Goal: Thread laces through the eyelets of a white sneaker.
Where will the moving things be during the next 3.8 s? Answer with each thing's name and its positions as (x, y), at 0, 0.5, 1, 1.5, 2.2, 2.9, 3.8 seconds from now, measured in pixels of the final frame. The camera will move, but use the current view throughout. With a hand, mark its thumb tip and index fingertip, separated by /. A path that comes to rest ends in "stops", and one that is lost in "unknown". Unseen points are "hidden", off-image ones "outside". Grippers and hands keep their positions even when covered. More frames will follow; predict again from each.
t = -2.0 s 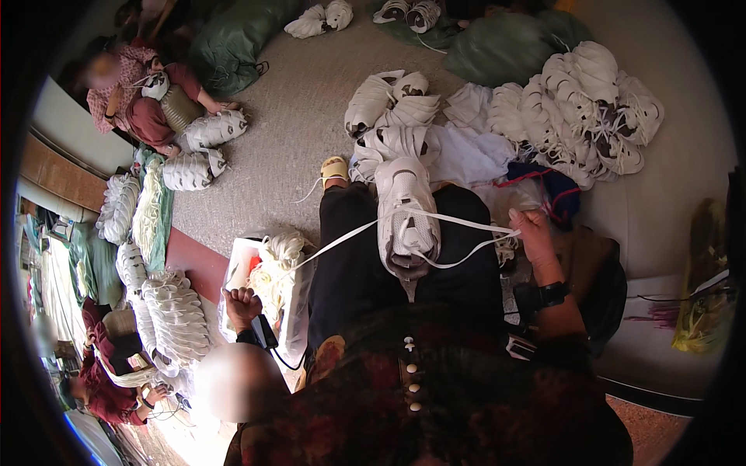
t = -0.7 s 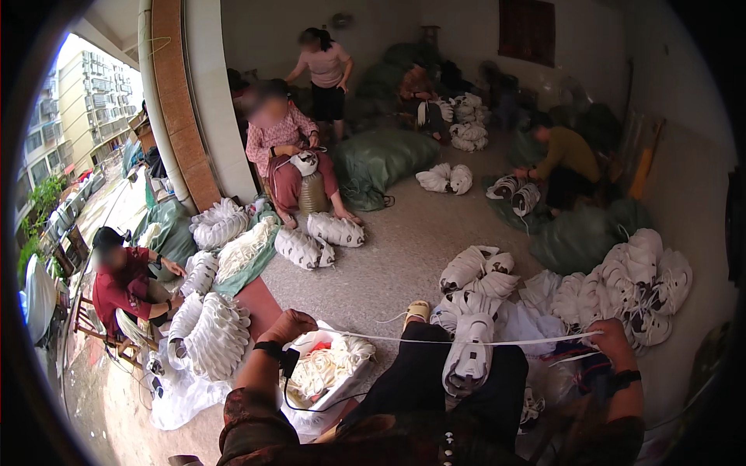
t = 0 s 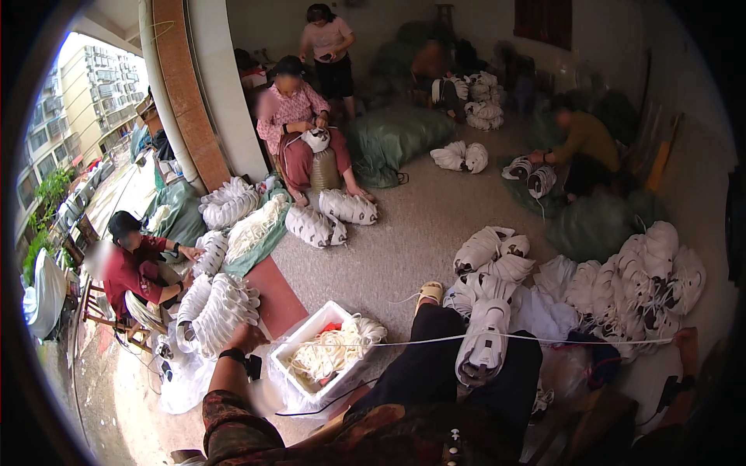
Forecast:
white shoelace: (485, 336) (488, 329) (486, 332) (484, 330) (488, 328) (475, 322) (477, 326)
left hand: (267, 342)/(265, 340) (346, 334)/(342, 338) (471, 334)/(465, 338) (468, 335)/(462, 337) (492, 337)/(488, 339) (464, 331)/(461, 333) (470, 329)/(465, 328)
right hand: (675, 345)/(680, 338) (668, 344)/(670, 344) (502, 335)/(506, 335) (502, 332)/(502, 333) (497, 340)/(497, 336) (479, 338)/(480, 338) (479, 338)/(480, 334)

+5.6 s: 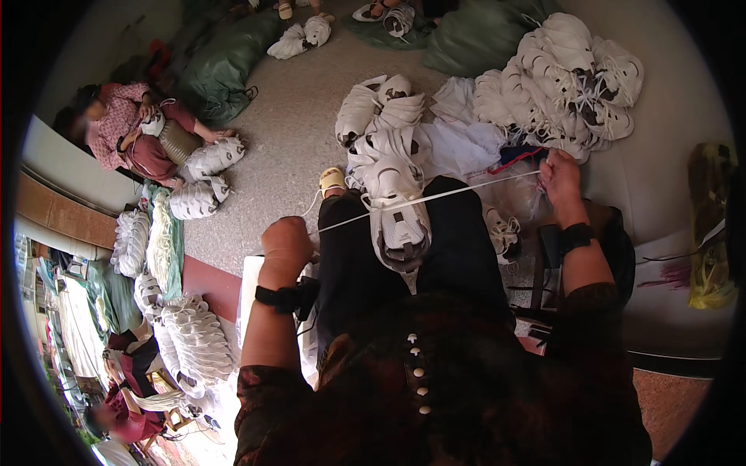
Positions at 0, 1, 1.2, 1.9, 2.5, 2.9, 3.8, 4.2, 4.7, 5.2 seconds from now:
left hand: (298, 237)/(297, 234) (380, 204)/(377, 204) (381, 204)/(379, 205) (378, 205)/(371, 214) (319, 228)/(314, 229) (347, 227)/(342, 219) (390, 228)/(391, 221) (396, 231)/(398, 222) (396, 218)/(391, 216) (392, 223)/(388, 220)
right hand: (548, 152)/(553, 162) (405, 192)/(409, 199) (401, 197)/(408, 206) (416, 205)/(426, 206) (473, 182)/(479, 175) (447, 197)/(451, 183) (407, 198)/(405, 195) (405, 205)/(410, 199) (400, 190)/(403, 189) (409, 204)/(407, 200)

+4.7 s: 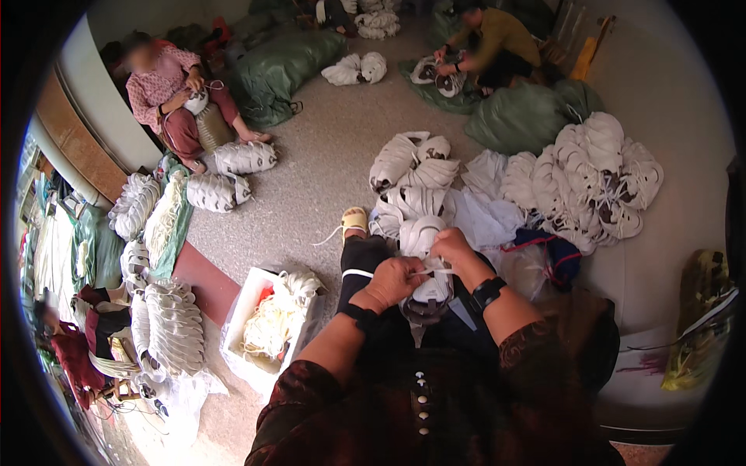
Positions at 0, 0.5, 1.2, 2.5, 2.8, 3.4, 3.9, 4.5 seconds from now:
left hand: (424, 277)/(419, 274) (419, 281)/(415, 277) (396, 264)/(395, 264) (225, 313)/(227, 313) (228, 333)/(225, 338) (402, 268)/(400, 272) (399, 271)/(396, 278) (425, 274)/(423, 276)
right hand: (431, 253)/(433, 252) (438, 268)/(436, 263) (437, 270)/(444, 252) (605, 274)/(605, 275) (597, 282)/(601, 282) (441, 260)/(448, 266) (438, 261)/(444, 264) (437, 276)/(439, 272)

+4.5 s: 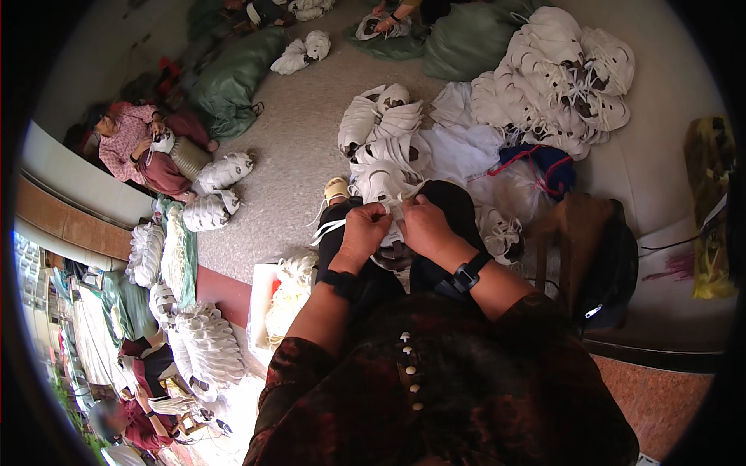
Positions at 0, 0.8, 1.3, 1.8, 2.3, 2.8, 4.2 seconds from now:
white shoelace: (392, 203) (378, 208) (382, 206) (384, 207) (380, 206) (377, 208) (388, 208)
left hand: (391, 216)/(390, 219) (369, 242)/(368, 240) (375, 209)/(373, 209) (376, 213)/(372, 212) (377, 214)/(374, 215) (375, 223)/(376, 218) (382, 227)/(378, 228)
right hand: (405, 215)/(407, 211) (394, 213)/(398, 211) (392, 221)/(387, 211) (394, 217)/(386, 209) (394, 214)/(386, 213) (385, 218)/(385, 217) (400, 217)/(401, 215)

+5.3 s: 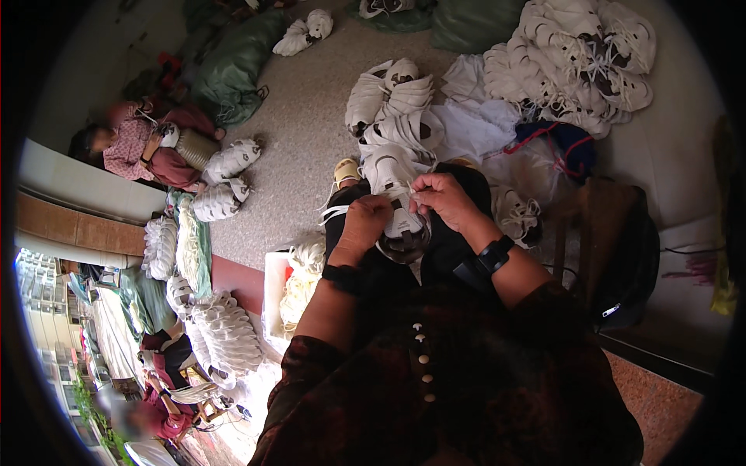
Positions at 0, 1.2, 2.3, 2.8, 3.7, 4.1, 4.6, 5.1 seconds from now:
left hand: (387, 210)/(387, 211) (391, 207)/(391, 203) (395, 227)/(397, 223) (394, 230)/(395, 225) (389, 207)/(389, 204) (386, 207)/(385, 204) (391, 187)/(392, 190) (379, 185)/(380, 190)
right hand: (413, 196)/(411, 195) (415, 189)/(416, 191) (420, 200)/(418, 200) (419, 202)/(420, 203) (413, 201)/(409, 199) (414, 206)/(407, 196) (424, 190)/(423, 183) (431, 188)/(437, 187)

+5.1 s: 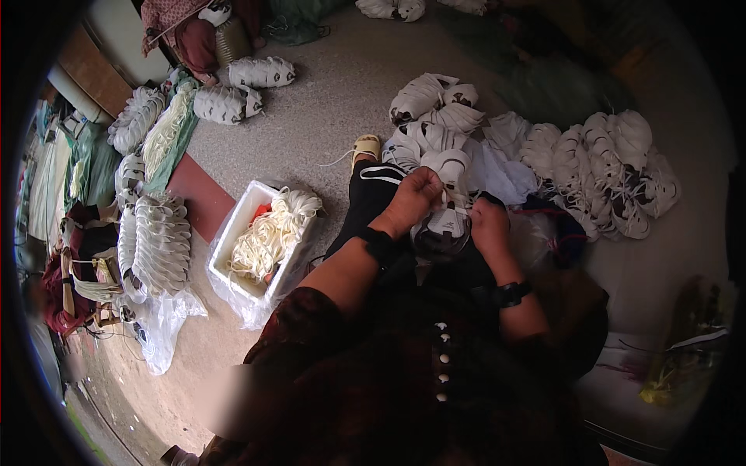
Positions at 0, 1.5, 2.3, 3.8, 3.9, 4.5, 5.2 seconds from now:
left hand: (439, 182)/(438, 187) (419, 176)/(418, 178) (408, 188)/(407, 188) (389, 205)/(383, 202) (397, 207)/(392, 198) (426, 204)/(432, 193) (429, 204)/(433, 201)
right hand: (473, 210)/(479, 212) (467, 201)/(470, 206) (467, 201)/(464, 209) (526, 239)/(532, 227) (518, 235)/(524, 222) (466, 221)/(470, 210) (463, 211)/(467, 209)

